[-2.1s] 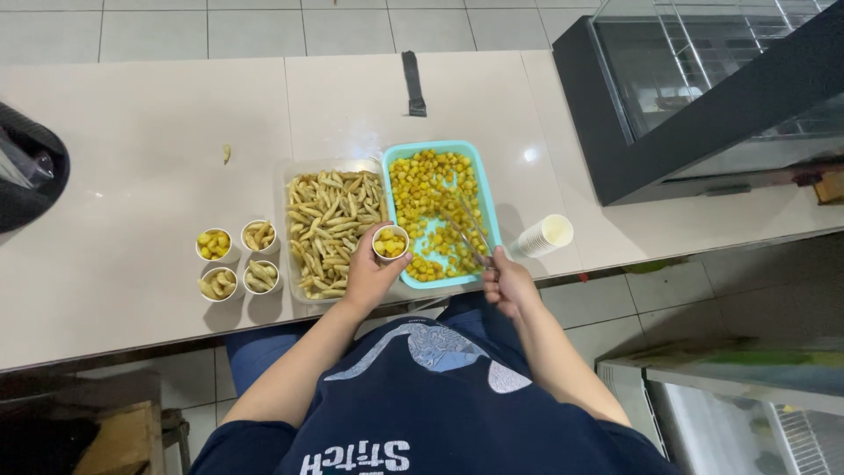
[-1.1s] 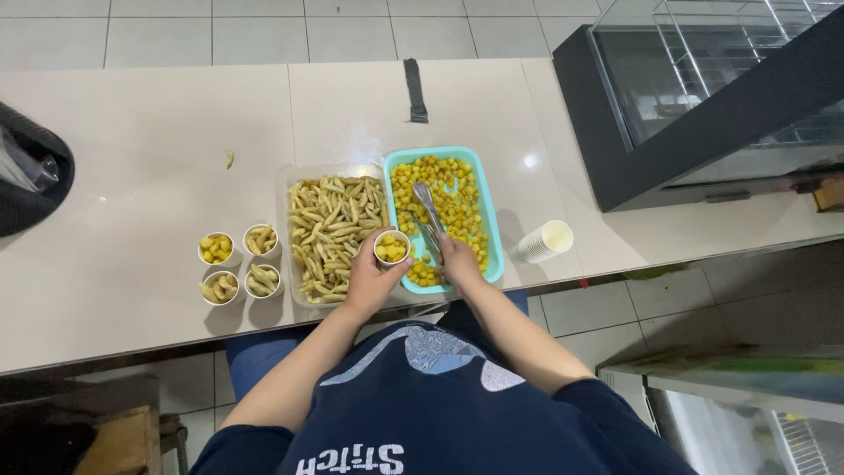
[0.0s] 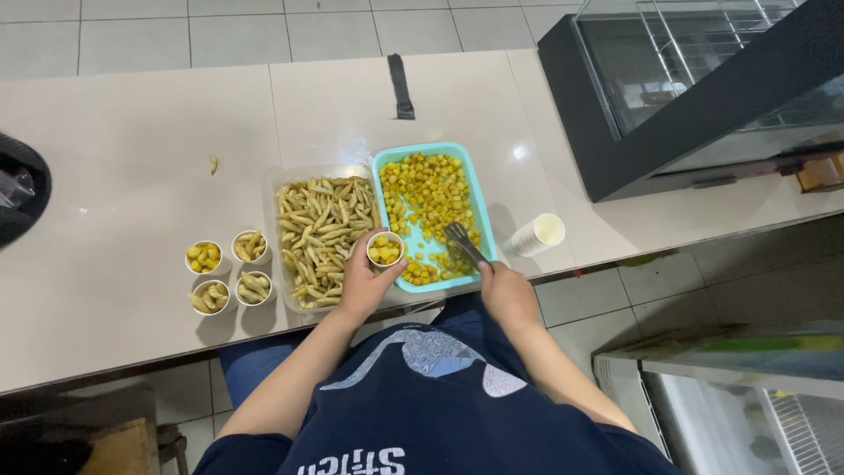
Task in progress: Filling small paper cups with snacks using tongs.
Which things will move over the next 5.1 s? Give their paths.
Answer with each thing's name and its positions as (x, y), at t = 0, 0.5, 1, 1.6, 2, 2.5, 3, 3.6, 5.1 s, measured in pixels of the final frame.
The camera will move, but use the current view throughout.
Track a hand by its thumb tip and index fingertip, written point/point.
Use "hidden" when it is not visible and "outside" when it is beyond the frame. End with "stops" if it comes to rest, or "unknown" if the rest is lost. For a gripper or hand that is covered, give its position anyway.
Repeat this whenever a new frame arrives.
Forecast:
metal tongs: (468, 248) (445, 220) (449, 237) (464, 217) (446, 203) (454, 220) (436, 250) (424, 215) (466, 210)
right hand: (480, 264)/(486, 271) (459, 238)/(466, 230) (468, 264)/(475, 245) (476, 239)/(482, 251) (461, 221)/(468, 216) (473, 244)/(481, 230) (458, 264)/(462, 268) (449, 227)/(428, 236) (478, 234)/(484, 219)

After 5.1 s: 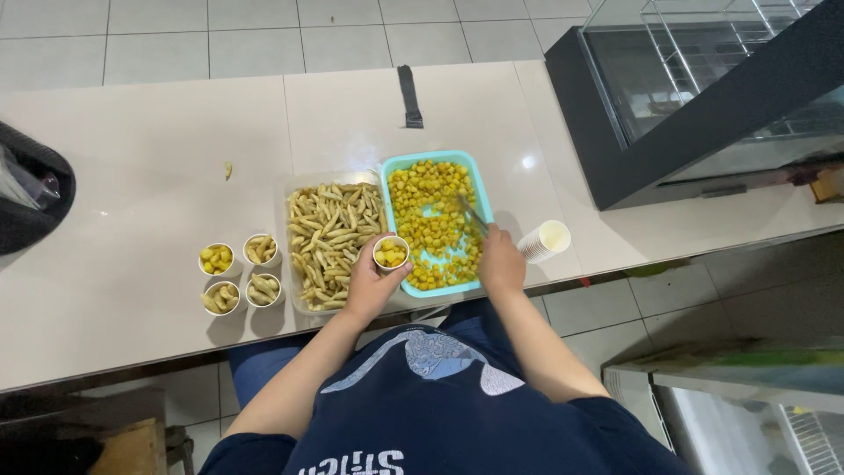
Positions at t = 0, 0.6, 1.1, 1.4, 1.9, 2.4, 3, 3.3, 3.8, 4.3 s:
metal tongs: (475, 218) (463, 244) (439, 249) (449, 238) (417, 203) (469, 198) (467, 204) (472, 207) (470, 226) (448, 226)
right hand: (487, 241)/(493, 226) (481, 265)/(486, 249) (456, 271)/(457, 253) (465, 258)/(467, 244) (429, 221)/(433, 213) (480, 221)/(484, 209) (478, 227)/(481, 211) (484, 233)/(486, 215) (484, 244)/(489, 231) (464, 249)/(470, 229)

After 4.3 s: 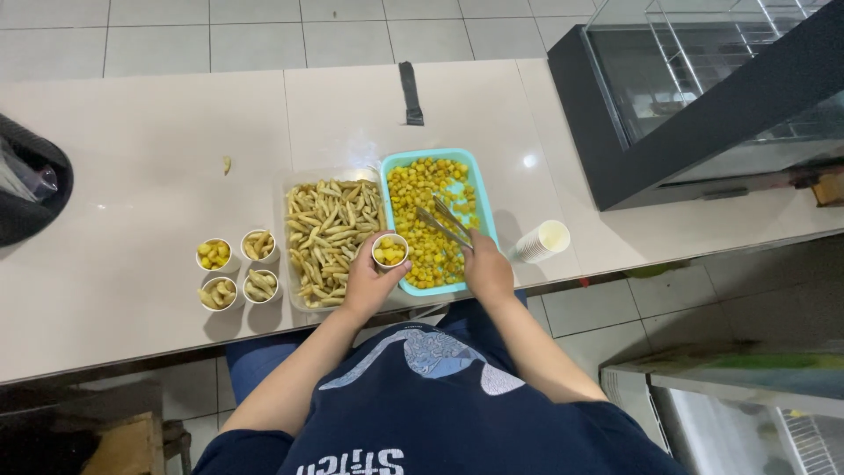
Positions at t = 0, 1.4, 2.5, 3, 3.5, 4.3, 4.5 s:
metal tongs: (448, 226) (436, 258) (426, 258) (461, 234) (473, 253) (464, 248) (461, 253)
right hand: (464, 249)/(471, 229) (468, 274)/(462, 255) (455, 274)/(450, 256) (477, 263)/(480, 245) (482, 276)/(496, 256) (447, 279)/(458, 246) (427, 280)/(435, 244)

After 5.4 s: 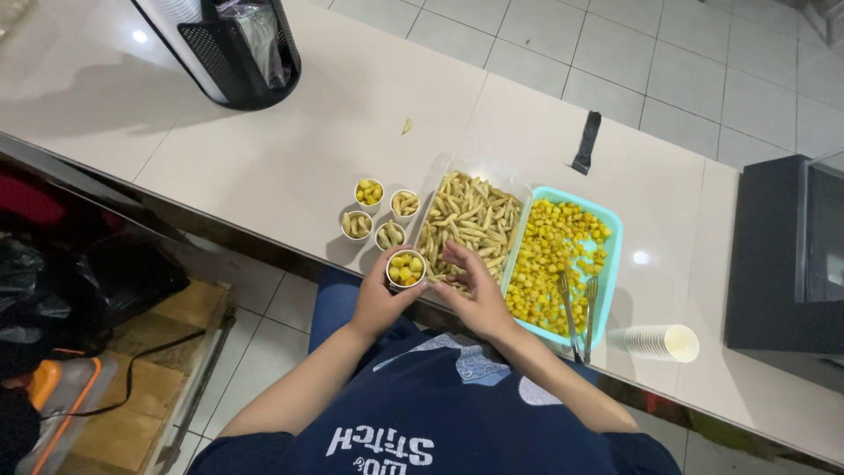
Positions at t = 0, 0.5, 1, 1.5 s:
white paper cup of yellow snacks: (406, 269) (408, 269) (409, 265) (394, 188)
left hand: (424, 287)/(411, 250) (427, 286)/(415, 249) (427, 282)/(413, 246) (413, 202)/(391, 173)

